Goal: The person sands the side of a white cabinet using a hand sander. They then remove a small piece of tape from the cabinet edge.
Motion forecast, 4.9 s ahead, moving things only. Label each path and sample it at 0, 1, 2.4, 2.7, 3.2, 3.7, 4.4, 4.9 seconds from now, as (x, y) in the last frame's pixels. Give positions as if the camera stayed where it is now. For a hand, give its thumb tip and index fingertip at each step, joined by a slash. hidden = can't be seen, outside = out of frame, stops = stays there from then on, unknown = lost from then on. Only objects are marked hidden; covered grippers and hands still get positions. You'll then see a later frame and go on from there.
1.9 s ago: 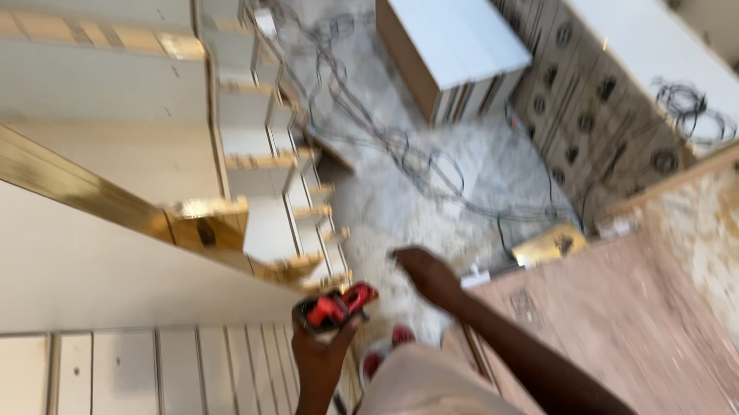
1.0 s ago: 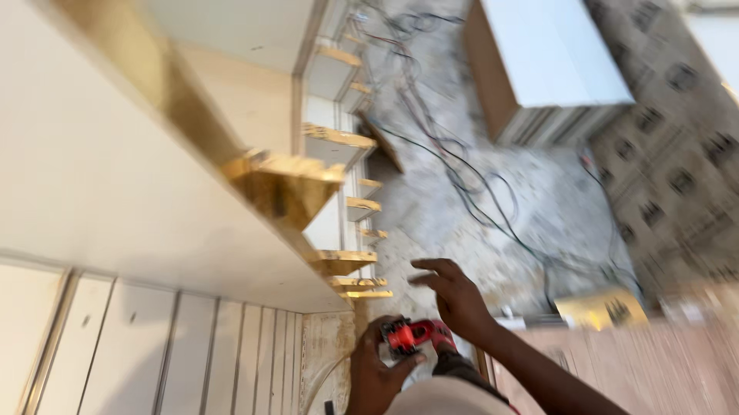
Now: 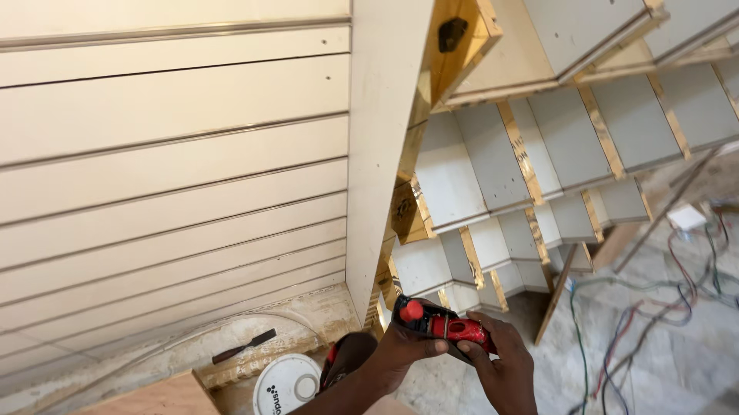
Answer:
red and black hand plane: (443, 326) (407, 88) (391, 160) (408, 44) (397, 148) (416, 41) (386, 163) (403, 74)
left hand: (442, 343)/(438, 310) (405, 154)/(387, 122) (391, 193)/(386, 168) (412, 124)/(395, 86) (396, 189)/(390, 163) (416, 126)/(400, 85) (394, 206)/(387, 179) (410, 147)/(396, 109)
right hand: (460, 341)/(475, 312) (368, 100)/(374, 82) (363, 171)/(357, 159) (376, 79)/(375, 73) (362, 159)/(361, 149) (384, 85)/(382, 75) (361, 176)/(358, 166) (374, 102)/(374, 92)

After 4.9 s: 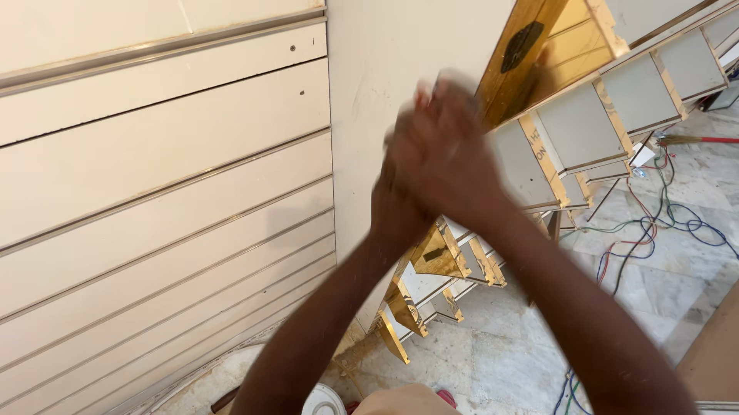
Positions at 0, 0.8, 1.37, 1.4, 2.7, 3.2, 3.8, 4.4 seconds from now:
red and black hand plane: (434, 101) (411, 189) (401, 227) (400, 226) (426, 145) (439, 167) (446, 89) (423, 197)
left hand: (444, 190)/(423, 145) (468, 139)/(436, 80) (404, 273)/(401, 247) (405, 273)/(401, 247) (437, 216)/(424, 176) (431, 224)/(418, 190) (459, 188)/(442, 136) (421, 245)/(413, 217)
right hand: (404, 150)/(404, 137) (436, 85)/(431, 74) (378, 253)/(377, 246) (378, 254)/(377, 246) (401, 179)/(397, 167) (394, 195)/(392, 185) (418, 137)/(416, 123) (389, 228)/(389, 215)

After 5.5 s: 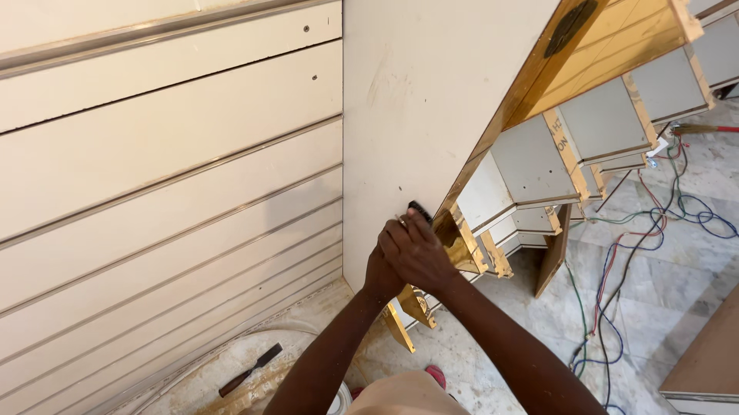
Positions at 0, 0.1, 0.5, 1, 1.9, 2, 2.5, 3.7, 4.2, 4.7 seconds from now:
red and black hand plane: (415, 216) (408, 224) (427, 185) (435, 176) (469, 90) (476, 72) (427, 208) outside (512, 17) (425, 217)
left hand: (412, 259)/(408, 239) (408, 269)/(405, 246) (431, 240)/(422, 209) (433, 233)/(422, 200) (534, 80)/outside (466, 174)/(447, 126) (434, 251)/(425, 224) (515, 132)/(497, 60) (500, 144)/(492, 83) (427, 262)/(422, 239)
right hand: (388, 246)/(387, 237) (385, 252)/(384, 244) (402, 216)/(393, 203) (408, 213)/(402, 203) (504, 30)/(506, 5) (439, 137)/(438, 120) (404, 239)/(401, 227) (465, 42)/(482, 36) (458, 77)/(476, 61) (405, 248)/(407, 239)

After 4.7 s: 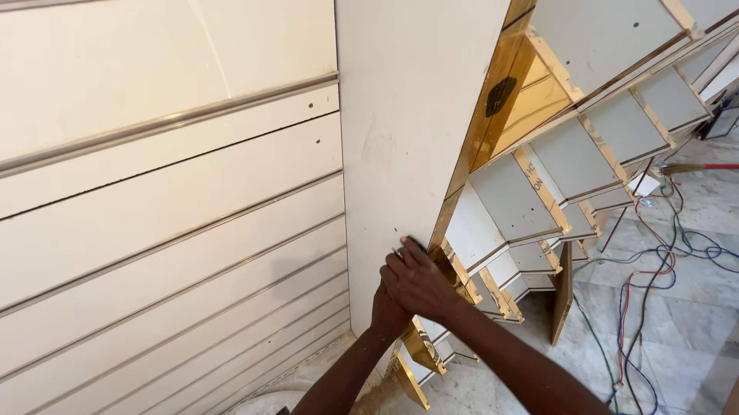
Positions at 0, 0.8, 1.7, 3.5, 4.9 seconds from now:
red and black hand plane: (410, 248) (411, 251) (476, 350) hidden (428, 245)
left hand: (418, 291)/(411, 270) (418, 291)/(410, 270) (466, 370)/(459, 332) (502, 195)/(494, 174) (396, 295)/(380, 282)
right hand: (392, 274)/(394, 266) (392, 278)/(391, 269) (475, 374)/(470, 321) unknown

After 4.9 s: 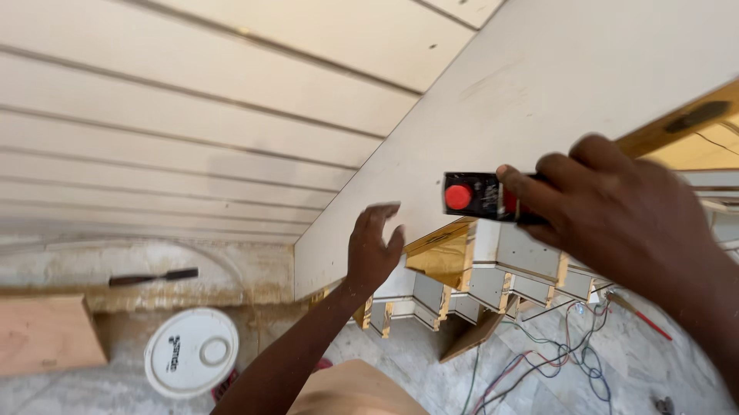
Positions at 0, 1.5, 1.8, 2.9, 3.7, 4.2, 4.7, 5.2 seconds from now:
red and black hand plane: (502, 197) (406, 282) (370, 321) (363, 302) (302, 299) (258, 316) (259, 323) (288, 338)
white lidded plastic bucket: (192, 352) (192, 352) (192, 352) (192, 352) (192, 352) (210, 339) hidden hidden
left hand: (406, 229)/(402, 207) (386, 315)/(379, 269) (360, 348)/(353, 317) (333, 268)/(336, 269) (211, 354)/(220, 347) (208, 363)/(220, 356) (240, 355)/(246, 351) (257, 340)/(283, 326)
right hand: (529, 232)/(518, 175) (410, 288)/(404, 271) (363, 341)/(358, 312) (352, 300)/(362, 286) (290, 297)/(303, 286) (252, 321)/(256, 314) (250, 326)/(258, 319) (275, 329)/(305, 334)

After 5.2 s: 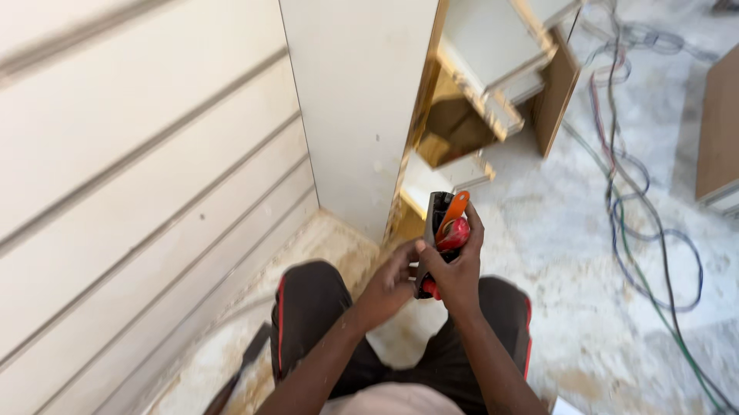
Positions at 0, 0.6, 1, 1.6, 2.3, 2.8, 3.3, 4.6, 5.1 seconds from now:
red and black hand plane: (445, 240) outside hidden outside outside outside outside outside (408, 84)
left hand: (414, 285)/(419, 242) (469, 89)/outside outside outside (457, 22)/outside outside outside outside (429, 117)/(394, 75)
right hand: (421, 245)/(459, 211) outside unknown

